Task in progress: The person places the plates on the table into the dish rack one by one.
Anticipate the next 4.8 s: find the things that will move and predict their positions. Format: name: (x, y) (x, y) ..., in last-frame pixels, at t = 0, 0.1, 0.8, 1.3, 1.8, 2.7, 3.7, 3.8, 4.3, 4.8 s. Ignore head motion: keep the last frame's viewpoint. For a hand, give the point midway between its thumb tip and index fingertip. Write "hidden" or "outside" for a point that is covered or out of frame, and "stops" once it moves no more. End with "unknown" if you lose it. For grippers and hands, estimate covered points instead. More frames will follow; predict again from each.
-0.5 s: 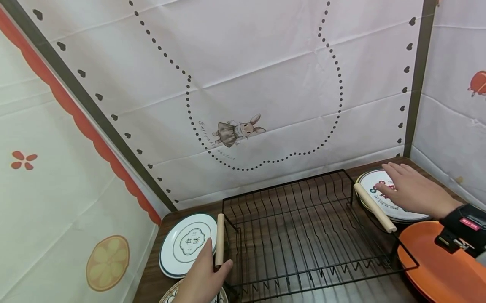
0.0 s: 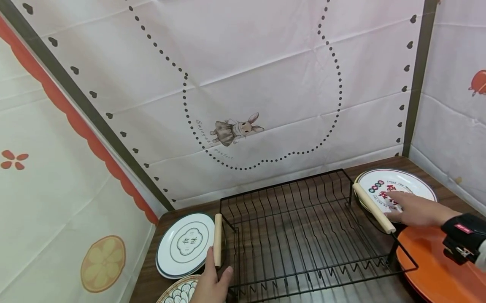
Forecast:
white plate with red Chinese characters: (395, 194) (395, 194) (393, 195) (400, 189) (397, 167) (325, 179) (293, 200) (293, 201) (287, 204) (285, 208)
right hand: (375, 205) (376, 208) (378, 215) (391, 211) (394, 194) (331, 199) (302, 217) (300, 219) (297, 223) (295, 227)

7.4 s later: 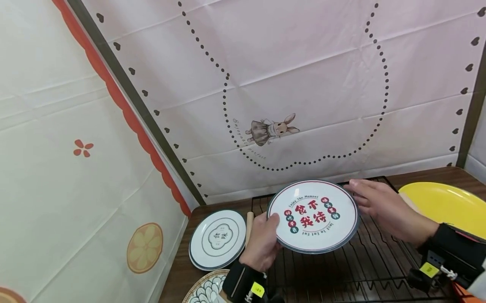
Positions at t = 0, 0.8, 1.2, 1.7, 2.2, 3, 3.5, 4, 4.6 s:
white plate with red Chinese characters: (313, 216) (317, 217) (328, 210) (376, 193) (401, 210) (402, 221) stops
left hand: (270, 208) (273, 208) (249, 226) (243, 246) stops
right hand: (336, 182) (330, 203) (341, 196) (381, 168) (383, 181) (379, 194) (375, 193) (367, 189) (371, 180)

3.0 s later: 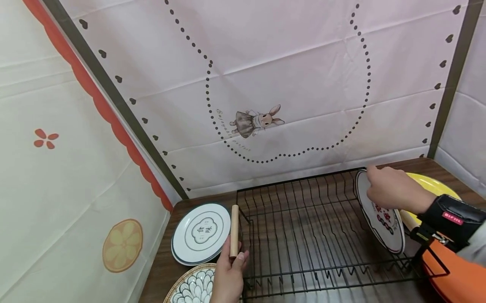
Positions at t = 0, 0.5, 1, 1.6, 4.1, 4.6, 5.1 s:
white plate with red Chinese characters: (380, 211) (380, 214) (380, 216) (383, 215) (378, 226) stops
right hand: (361, 186) (356, 185) (349, 181) (353, 172) unknown

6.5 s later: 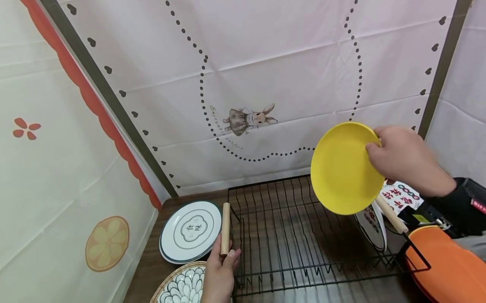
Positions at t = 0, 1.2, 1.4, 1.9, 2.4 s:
yellow plate: (349, 168) (354, 210) (355, 212) stops
right hand: (357, 147) (343, 192) stops

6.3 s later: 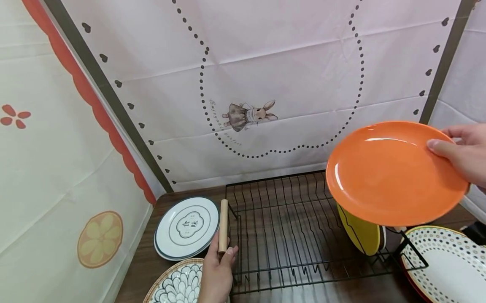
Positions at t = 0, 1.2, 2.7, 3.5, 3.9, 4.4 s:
orange plate: (397, 173) (350, 196) (349, 209) (346, 212) (346, 213) hidden
right hand: (414, 137) (351, 174) (337, 189) (335, 193) (336, 193) unknown

